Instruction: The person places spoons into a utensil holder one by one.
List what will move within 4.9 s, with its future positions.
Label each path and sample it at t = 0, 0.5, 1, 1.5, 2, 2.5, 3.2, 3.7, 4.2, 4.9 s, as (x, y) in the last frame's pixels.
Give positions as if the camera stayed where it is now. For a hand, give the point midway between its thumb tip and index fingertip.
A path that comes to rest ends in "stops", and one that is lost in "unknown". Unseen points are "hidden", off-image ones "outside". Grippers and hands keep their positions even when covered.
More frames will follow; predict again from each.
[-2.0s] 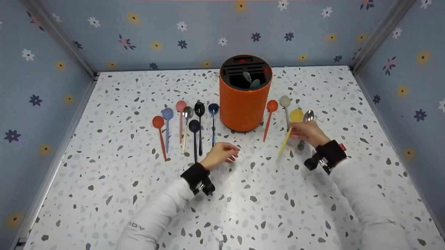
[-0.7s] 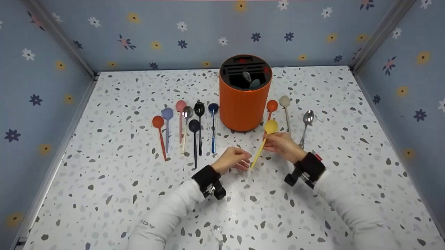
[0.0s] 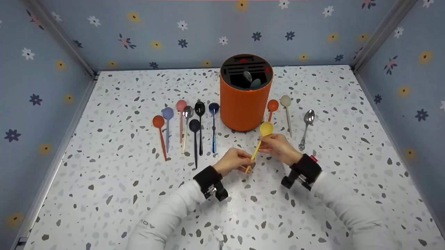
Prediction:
yellow plastic spoon: (259, 146) (261, 143) (263, 139) (264, 131) (267, 124) (268, 115) (270, 104) (273, 92) (275, 76) (283, 58)
left hand: (249, 158) (252, 158) (255, 153) (256, 146) (258, 139) (258, 130) (260, 119) (260, 107) (256, 98) (251, 97)
right hand: (254, 136) (257, 133) (259, 128) (260, 119) (263, 112) (264, 103) (267, 91) (272, 78) (275, 63) (284, 43)

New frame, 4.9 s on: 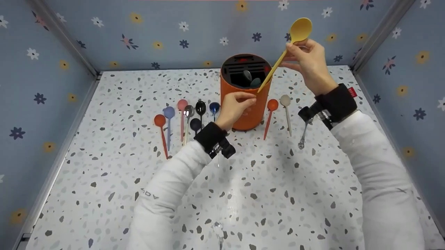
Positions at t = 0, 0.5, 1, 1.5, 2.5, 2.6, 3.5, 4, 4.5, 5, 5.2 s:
yellow plastic spoon: (282, 57) (289, 48) (281, 58) (272, 67) (262, 75) (252, 73) stops
left hand: (250, 95) (242, 102) (236, 109) (233, 116) (232, 132) (232, 132) (230, 138) (230, 139) (230, 142) stops
right hand: (282, 42) (290, 35) (279, 46) (269, 56) (264, 69) (266, 70) (289, 90) (301, 104) (303, 116) (302, 122) (301, 123)

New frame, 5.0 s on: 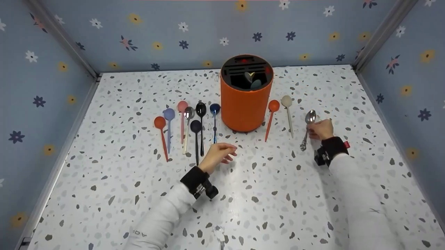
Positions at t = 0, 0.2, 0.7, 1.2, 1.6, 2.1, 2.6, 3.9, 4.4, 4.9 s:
ornate silver metal spoon: (307, 128) (307, 129) (306, 132) (307, 133) (302, 133) (292, 131) (281, 133) (261, 144) (261, 143) (263, 140)
left hand: (231, 146) (231, 146) (232, 148) (233, 149) (234, 149) (237, 150) (238, 150) (248, 156) (249, 156) (251, 152)
right hand: (304, 123) (303, 124) (302, 127) (301, 129) (296, 128) (286, 127) (276, 129) (254, 140) (255, 139) (257, 135)

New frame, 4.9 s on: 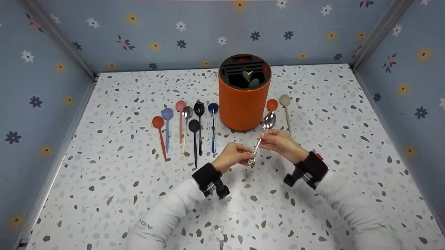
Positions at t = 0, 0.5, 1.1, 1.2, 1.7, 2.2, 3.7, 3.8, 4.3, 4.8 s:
ornate silver metal spoon: (261, 138) (262, 131) (265, 124) (265, 122) (267, 115) (268, 108) (283, 59) (283, 56) (280, 48) (273, 55)
left hand: (249, 151) (251, 146) (252, 139) (252, 138) (255, 132) (255, 126) (240, 125) (239, 126) (236, 131) (235, 133)
right hand: (256, 134) (257, 128) (260, 119) (260, 117) (262, 111) (264, 103) (278, 56) (279, 52) (275, 46) (268, 53)

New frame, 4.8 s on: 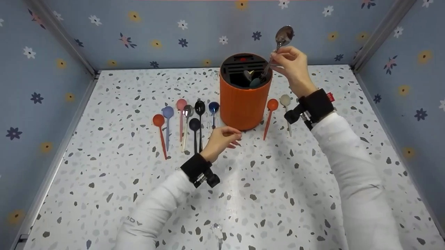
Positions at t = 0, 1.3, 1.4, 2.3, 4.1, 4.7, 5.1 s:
left hand: (236, 131) (236, 135) (235, 135) (233, 138) (234, 141) stops

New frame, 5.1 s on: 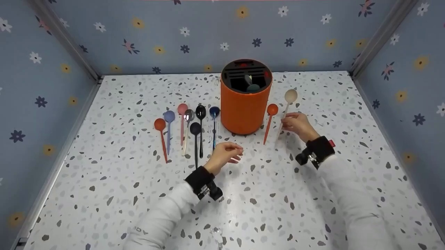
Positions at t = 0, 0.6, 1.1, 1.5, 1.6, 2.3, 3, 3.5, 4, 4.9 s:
beige plastic spoon: (284, 116) (272, 121) (263, 128) (262, 128) (262, 128) (264, 124) (266, 114) (268, 107) (269, 101) (271, 93)
left hand: (237, 147) (243, 147) (249, 147) (250, 148) (250, 148) (250, 144) (251, 134) (253, 129) (253, 123) (254, 114)
right hand: (278, 115) (264, 122) (256, 131) (255, 131) (255, 131) (256, 125) (258, 114) (261, 106) (262, 98) (266, 88)

